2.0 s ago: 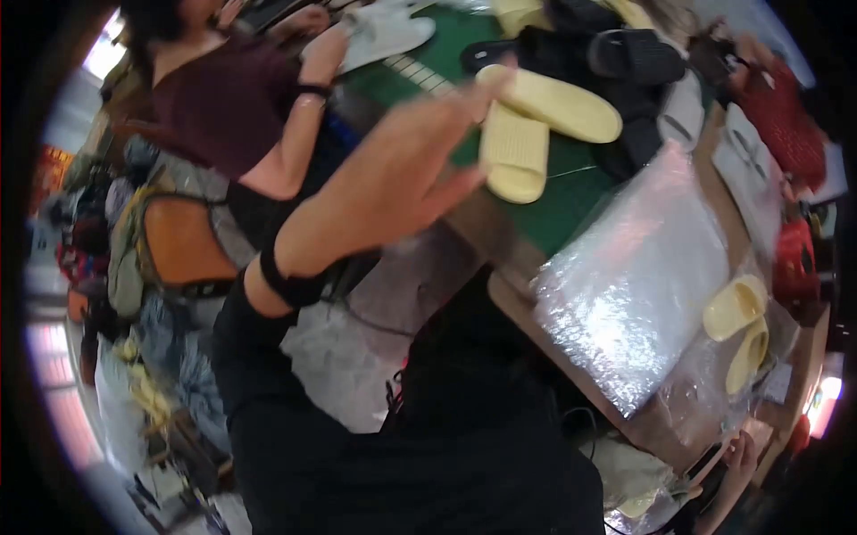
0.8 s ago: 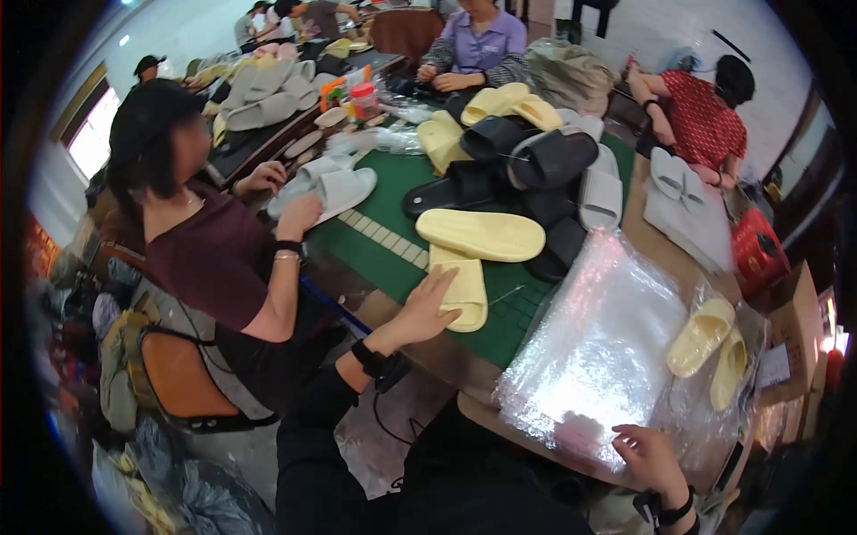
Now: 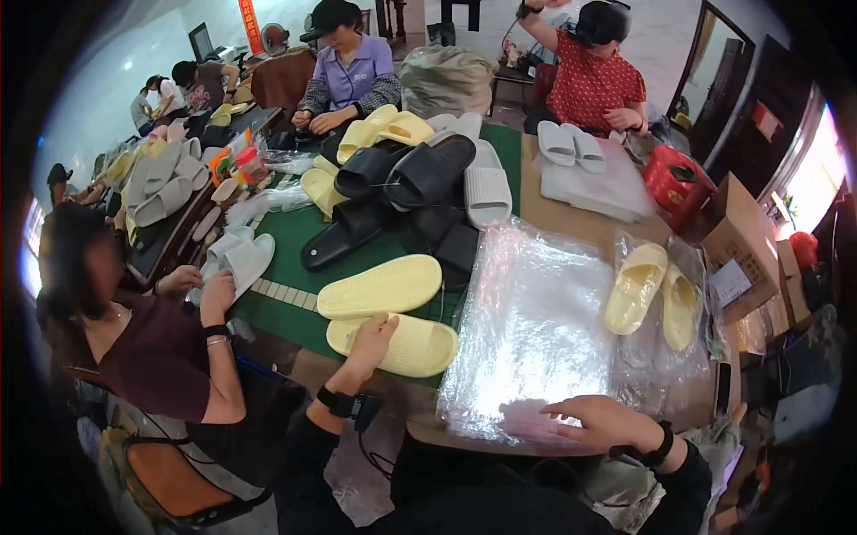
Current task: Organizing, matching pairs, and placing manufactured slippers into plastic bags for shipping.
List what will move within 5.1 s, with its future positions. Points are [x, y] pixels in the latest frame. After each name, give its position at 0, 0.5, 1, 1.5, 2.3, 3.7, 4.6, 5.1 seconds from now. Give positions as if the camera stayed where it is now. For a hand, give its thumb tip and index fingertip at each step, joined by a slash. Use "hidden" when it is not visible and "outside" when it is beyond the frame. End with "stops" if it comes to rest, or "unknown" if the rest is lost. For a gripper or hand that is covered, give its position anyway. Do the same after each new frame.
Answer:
yellow slipper: [392, 344] [390, 342] [406, 332] [408, 332] [382, 310] [572, 356] stops
yellow slipper: [380, 288] [380, 288] [380, 288] [393, 281] [372, 237] [515, 344] stops
left hand: [402, 324]/[402, 330] [387, 326]/[393, 321] [391, 321]/[398, 310] [375, 306]/[364, 273] [367, 298]/[363, 256] [488, 333]/[479, 291] unknown
right hand: [560, 430]/[548, 410] [561, 429]/[549, 410] [553, 435]/[542, 413] [555, 439]/[544, 419] [537, 439]/[528, 415] [601, 328]/[606, 309] [622, 365]/[615, 337] [500, 487]/[482, 472]

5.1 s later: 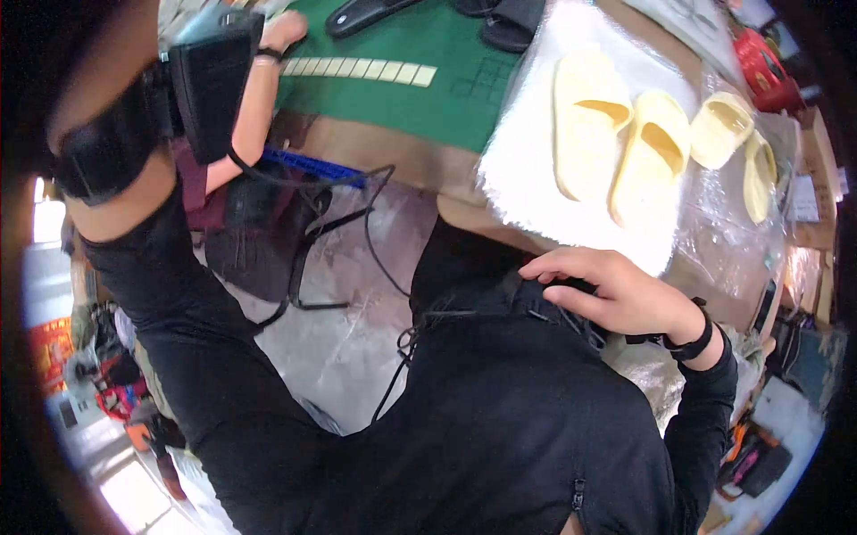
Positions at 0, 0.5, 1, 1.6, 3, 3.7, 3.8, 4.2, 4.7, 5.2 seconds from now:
right hand: [554, 298]/[534, 269] [474, 291]/[453, 274] [553, 321]/[509, 285] unknown

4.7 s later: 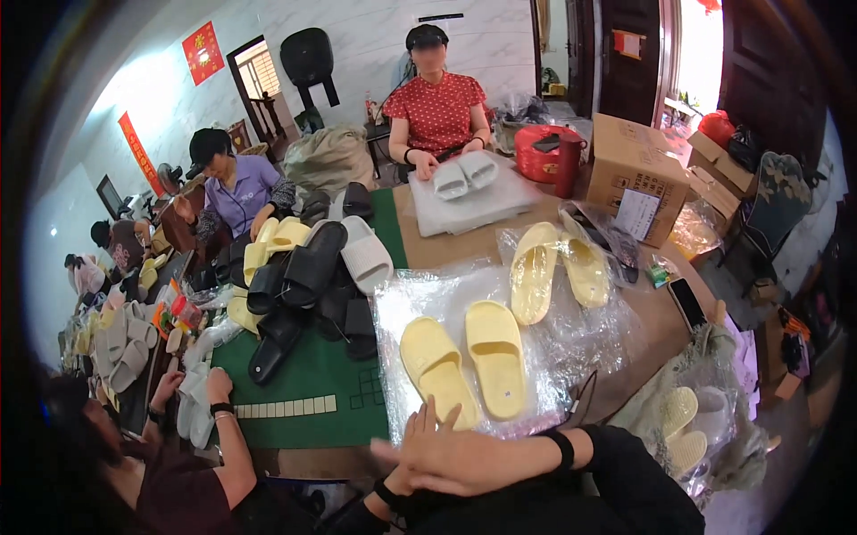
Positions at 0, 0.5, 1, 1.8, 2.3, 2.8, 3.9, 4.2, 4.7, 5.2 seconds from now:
left hand: [454, 439]/[454, 409] [305, 420]/[275, 409] [261, 435]/[245, 442] [267, 427]/[235, 431] [272, 414]/[236, 405] [302, 347]/[231, 319] outside [367, 518]/[380, 491] [346, 463]/[342, 436] [370, 387]/[358, 353]
right hand: [418, 486]/[380, 462] [403, 494]/[357, 474] [481, 417]/[465, 383] [465, 435]/[450, 404] [468, 460]/[443, 429] [428, 481]/[392, 447] [599, 432]/[571, 458] [613, 425]/[591, 452] [580, 450]/[539, 471] [514, 474]/[466, 488]

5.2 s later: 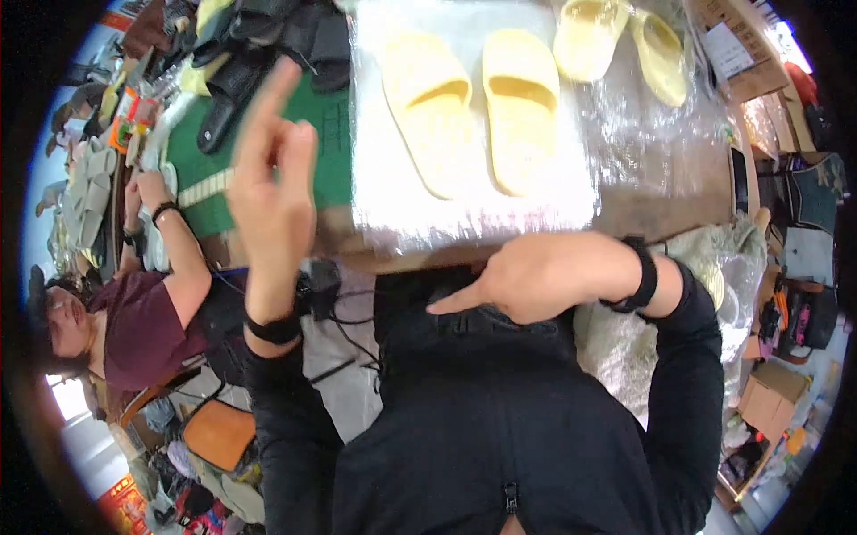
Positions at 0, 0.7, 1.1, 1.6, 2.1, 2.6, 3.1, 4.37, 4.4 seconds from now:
yellow slipper: [521, 112] [504, 99] [534, 208] [521, 224] [552, 145] [534, 119] [518, 94] [508, 95] [508, 95]
yellow slipper: [431, 114] [429, 123] [488, 227] [490, 257] [515, 205] [469, 139] [450, 108] [439, 100] [439, 100]
clear plastic bag: [471, 123] [471, 123] [446, 87] [440, 87] [426, 90] [449, 98] [449, 106] [457, 102] [457, 100]
left hand: [305, 133]/[286, 76] [433, 238]/[446, 216] [454, 216]/[462, 195] [403, 158]/[404, 129] [483, 178]/[488, 136] [450, 186]/[410, 137] [444, 199]/[421, 150] [439, 212]/[434, 158] [440, 213]/[437, 160]
right hand: [509, 298]/[440, 305] [441, 121]/[454, 109] [545, 248]/[512, 205] [538, 268]/[511, 248] [530, 197]/[527, 182] [488, 164]/[494, 147] [457, 133]/[460, 102] [471, 206]/[465, 172] [470, 206]/[462, 172]

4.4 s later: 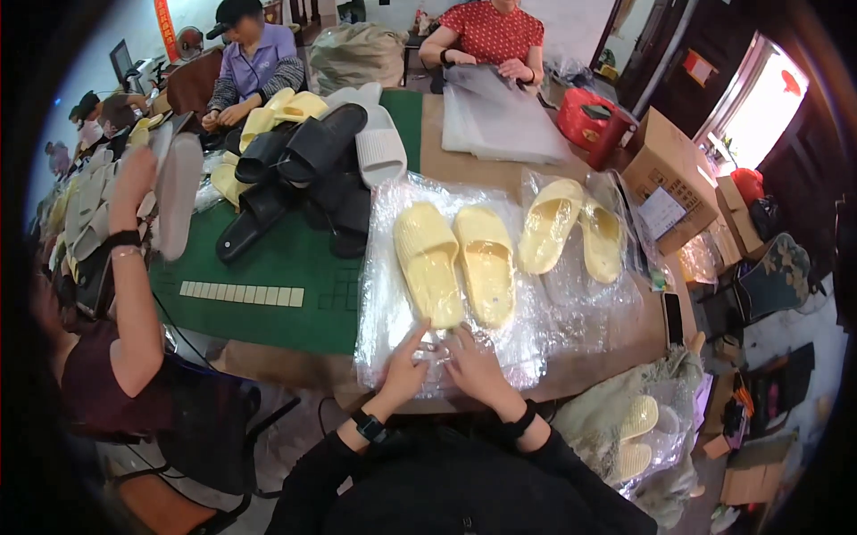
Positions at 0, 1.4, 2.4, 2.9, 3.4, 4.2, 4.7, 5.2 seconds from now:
right hand: [448, 365]/[445, 338] [447, 357]/[434, 333] [454, 354]/[437, 329] [451, 357]/[435, 330] [451, 361]/[435, 335] [459, 387]/[440, 362] [458, 373]/[446, 360] [435, 377]/[423, 355]

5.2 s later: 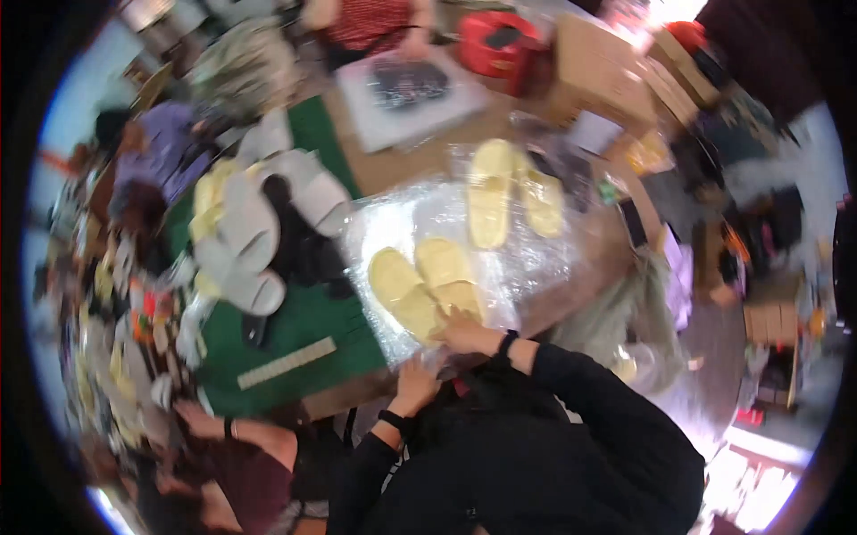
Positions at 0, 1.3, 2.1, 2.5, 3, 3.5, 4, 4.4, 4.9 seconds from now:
frayed woven sack of slippers: [629, 334] [614, 348] [605, 347] [600, 348] [602, 344] [592, 333] [579, 330] [582, 325] [595, 337]
left hand: [437, 376]/[437, 358] [482, 387]/[489, 387] [521, 358]/[523, 347] [521, 369]/[518, 365] [525, 361]/[531, 362] [513, 342]/[520, 343] [514, 341]/[511, 353] [545, 315]/[551, 320] [524, 331]/[525, 340]
right hand: [446, 349]/[430, 337] [558, 327]/[556, 328] [571, 344]/[570, 339] [657, 310]/[652, 319] [661, 322]/[662, 323] [648, 301]/[647, 307] [636, 250]/[632, 267] [642, 229]/[638, 233] [622, 300]/[624, 298]

